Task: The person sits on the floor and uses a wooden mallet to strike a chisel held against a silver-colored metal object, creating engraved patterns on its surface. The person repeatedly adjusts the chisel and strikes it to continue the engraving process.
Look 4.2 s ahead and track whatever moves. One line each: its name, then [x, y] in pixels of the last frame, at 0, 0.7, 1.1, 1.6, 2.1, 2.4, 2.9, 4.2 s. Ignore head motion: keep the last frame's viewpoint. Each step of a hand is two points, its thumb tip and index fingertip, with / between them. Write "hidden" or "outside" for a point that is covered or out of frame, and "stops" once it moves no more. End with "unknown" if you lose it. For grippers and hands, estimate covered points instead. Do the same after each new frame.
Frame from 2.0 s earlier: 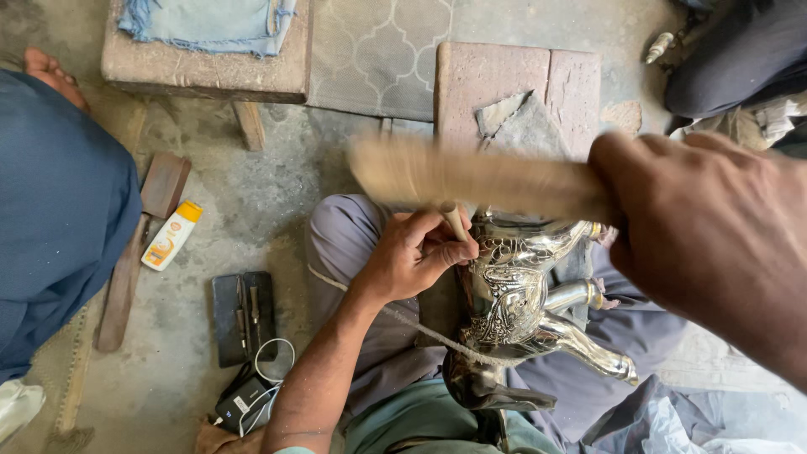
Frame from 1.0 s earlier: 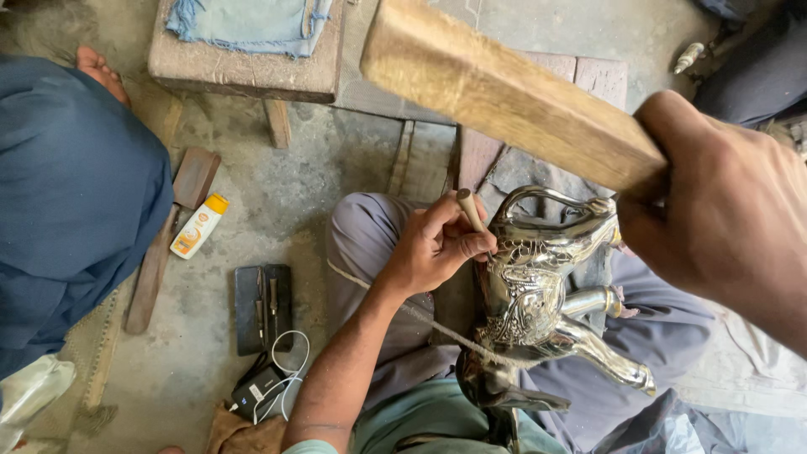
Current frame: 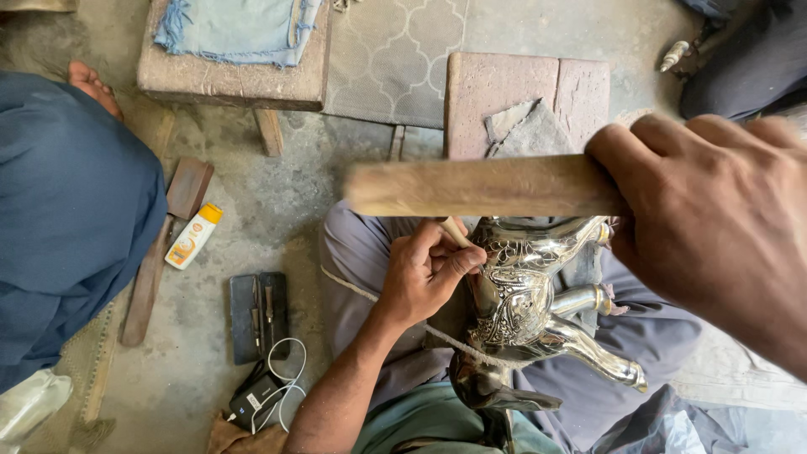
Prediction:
wooden mallet: [536, 185] [526, 183] [533, 186] [538, 196] [528, 171] [499, 137] [575, 202] [680, 410]
small engraving chisel: [460, 240] [462, 241] [461, 239] [463, 241] [452, 234] [455, 242] [404, 229] hidden
silver metal elephant statue: [517, 300] [517, 300] [517, 300] [517, 300] [517, 300] [517, 300] [517, 300] [540, 283]
left hand: [479, 255]/[467, 240] [481, 258]/[470, 240] [480, 261]/[470, 249] [479, 257]/[470, 249] [469, 244]/[460, 235] [475, 258]/[464, 241] [416, 237]/[409, 220] [572, 399]/[574, 398]
right hand: [615, 188]/[605, 151] [618, 200]/[605, 169] [610, 192]/[610, 171] [619, 200]/[619, 183] [609, 168]/[594, 132] [604, 175]/[606, 145] [655, 239]/[663, 207] [620, 416]/[620, 415]

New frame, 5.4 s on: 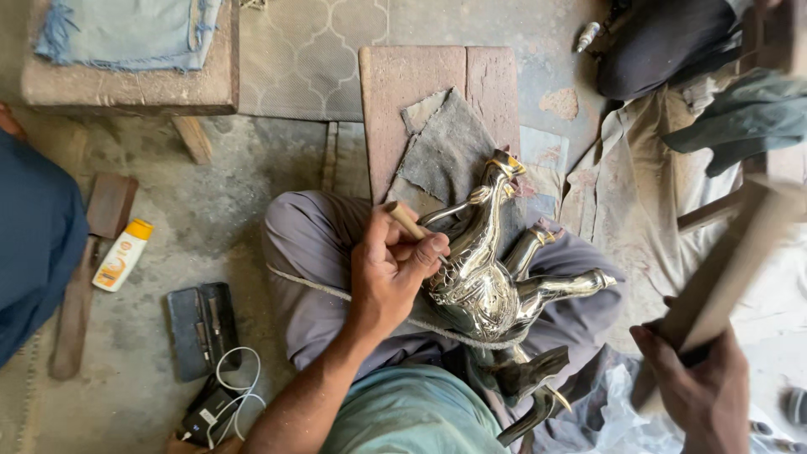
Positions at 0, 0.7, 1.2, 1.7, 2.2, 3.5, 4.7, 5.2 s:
wooden mallet: [706, 296] [451, 159] [499, 184] [514, 133] [551, 165] [574, 176] [623, 202] [595, 232]
small engraving chisel: [415, 230] [415, 236] [423, 234] [433, 241] [434, 239] [441, 249] [418, 246] [418, 247]
left hand: [438, 238]/[419, 220] [438, 233]/[424, 235] [445, 233]/[430, 229] [454, 241]/[442, 233] [455, 244]/[444, 235] [463, 252]/[450, 246] [442, 250]/[430, 245] [466, 271]/[452, 252]
right hand: [649, 334]/[681, 314] [516, 158]/[472, 110] [583, 175]/[551, 142] [598, 167]/[570, 131] [627, 180]/[612, 123] [646, 198]/[641, 168] [653, 260]/[687, 217] [652, 243]/[644, 199]

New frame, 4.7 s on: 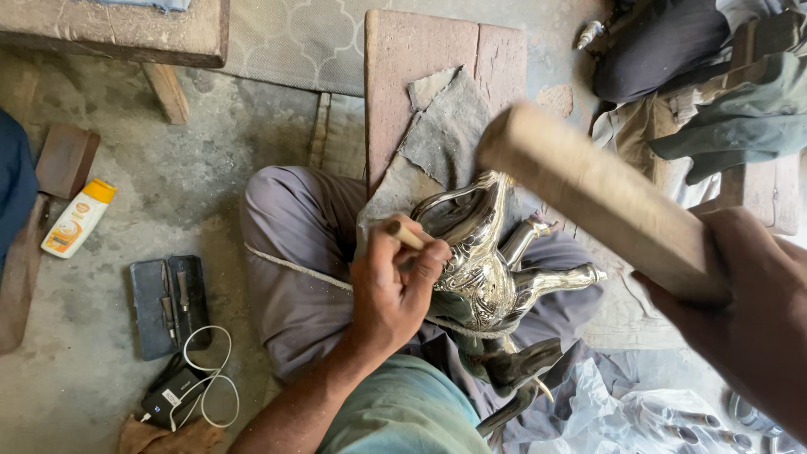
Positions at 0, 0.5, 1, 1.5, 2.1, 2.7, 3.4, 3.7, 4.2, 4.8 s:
wooden mallet: [624, 217] [599, 245] [597, 263] [709, 162] [605, 165] [586, 206] [609, 200] [583, 232] [506, 153] [437, 167]
small engraving chisel: [415, 241] [415, 242] [416, 243] [416, 243] [429, 241] [435, 241] [438, 244] [442, 247] [416, 248] [420, 250]
left hand: [440, 248]/[427, 241] [458, 271]/[447, 250] [451, 264]/[444, 239] [439, 265]/[423, 245] [440, 261]/[428, 234] [442, 262]/[433, 236] [445, 266]/[438, 236] [447, 265]/[440, 237] [437, 260]/[421, 247] [438, 262]/[421, 253]
right hand: [647, 277]/[685, 238] [653, 261]/[654, 217] [666, 277]/[649, 243] [635, 260]/[672, 206] [635, 230]/[650, 169] [632, 232]/[640, 190] [621, 227]/[633, 195] [637, 261]/[638, 221] [578, 239]/[610, 180] [564, 226]/[567, 194]

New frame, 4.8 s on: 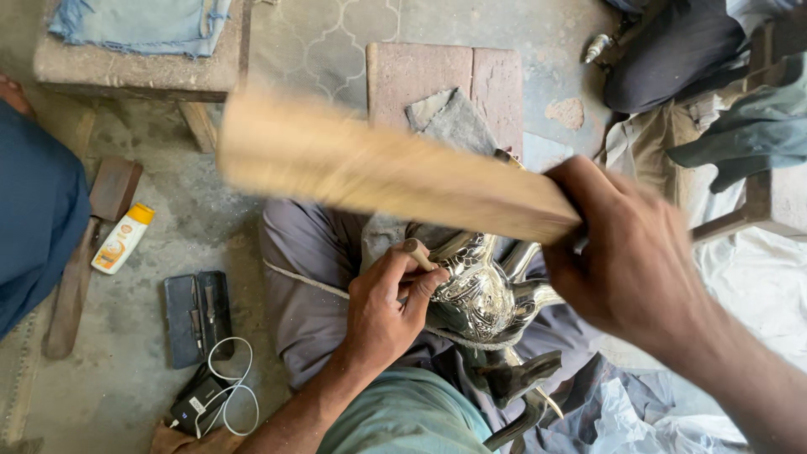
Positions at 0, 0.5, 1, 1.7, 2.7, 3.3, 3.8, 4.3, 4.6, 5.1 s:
wooden mallet: [435, 182] [449, 224] [464, 225] [499, 260] [525, 280] [522, 296] [611, 157] [638, 174] [537, 180] [520, 174]
small engraving chisel: [425, 261] [427, 268] [436, 271] hidden hidden hidden [413, 235] [419, 228] stops
left hand: [442, 272]/[426, 264] [445, 280]/[433, 267] [450, 286]/[439, 269] [450, 296]/[446, 273] [444, 294]/[448, 274] [445, 295]/[452, 281] [438, 248]/[419, 229] [444, 240]/[423, 227] [446, 245]/[426, 249] [446, 241]/[427, 242]
right hand: [562, 232]/[562, 201] [575, 244]/[565, 220] [585, 262]/[587, 238] [600, 289]/[601, 261] [608, 302]/[611, 271] [597, 321]/[604, 283] [617, 272]/[656, 225] [634, 267]/[670, 225] [624, 223]/[620, 164] [543, 168]/[523, 157]

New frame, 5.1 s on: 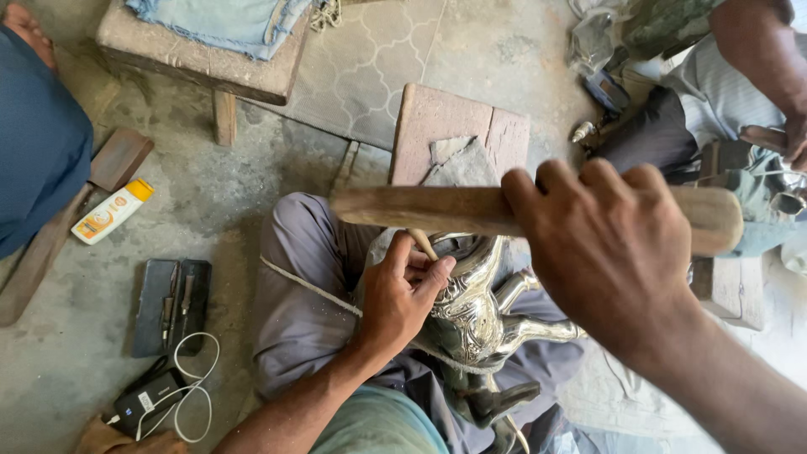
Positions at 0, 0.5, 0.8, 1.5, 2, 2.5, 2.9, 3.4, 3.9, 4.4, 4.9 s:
wooden mallet: [530, 212] [475, 203] [503, 214] [494, 197] [492, 201] [475, 181] [482, 226] [519, 244] [530, 252] [537, 254] [484, 207]
small engraving chisel: [427, 248] [433, 249] [433, 247] [434, 239] [429, 239] [434, 266] [437, 267] [444, 271] [449, 272] [448, 270] [439, 261]
left hand: [449, 260]/[429, 257] [455, 262]/[435, 258] [457, 263]/[437, 257] [457, 260]/[439, 251] [452, 257]/[435, 253] [458, 274]/[440, 271] [457, 276]/[441, 272] [459, 279]/[446, 271] [461, 279]/[447, 272] [461, 278]/[449, 266] [457, 269]/[442, 260]
right hand: [550, 211]/[534, 198] [553, 209]/[544, 193] [564, 214]/[557, 199] [575, 210]/[564, 199] [564, 216]/[572, 210] [567, 251]/[571, 203] [589, 249]/[580, 233] [591, 247]/[584, 231] [602, 258]/[593, 238] [602, 264]/[598, 233] [567, 257]/[577, 207]

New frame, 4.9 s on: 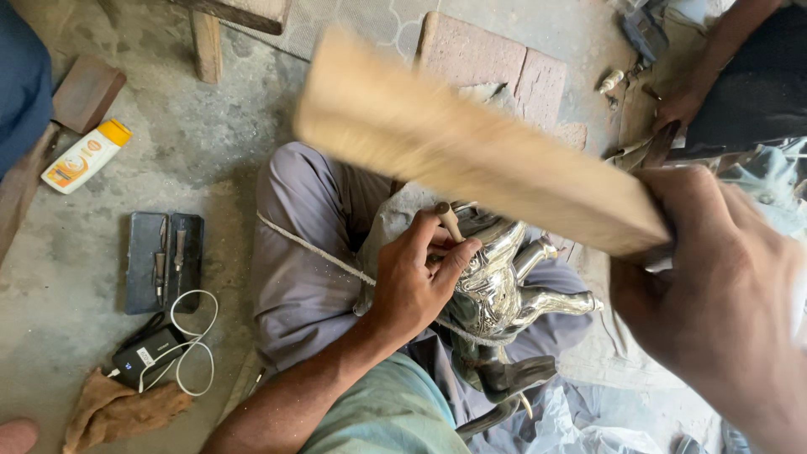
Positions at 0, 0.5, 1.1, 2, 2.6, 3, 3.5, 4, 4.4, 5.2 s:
wooden mallet: [517, 170] [679, 165] [698, 161] [670, 182] [625, 241] [646, 207] [681, 176] [736, 161] [645, 214] [721, 168]
small engraving chisel: [454, 228] [468, 241] [470, 241] [475, 239] [473, 246] [468, 227] [480, 234] stops
left hand: [474, 238]/[457, 227] [481, 257]/[472, 233] [481, 260]/[471, 238] [483, 263]/[476, 233] [483, 261]/[478, 234] [480, 253]/[474, 219] [484, 265]/[482, 238] stops
right hand: [611, 236]/[634, 178] [632, 242]/[668, 187] [682, 246]/[686, 210] [679, 262]/[672, 216] [699, 269]/[677, 232] [712, 265]/[712, 226] [676, 242]/[692, 203] [675, 244]/[681, 237] [671, 246]/[684, 214] [687, 251]/[694, 239]

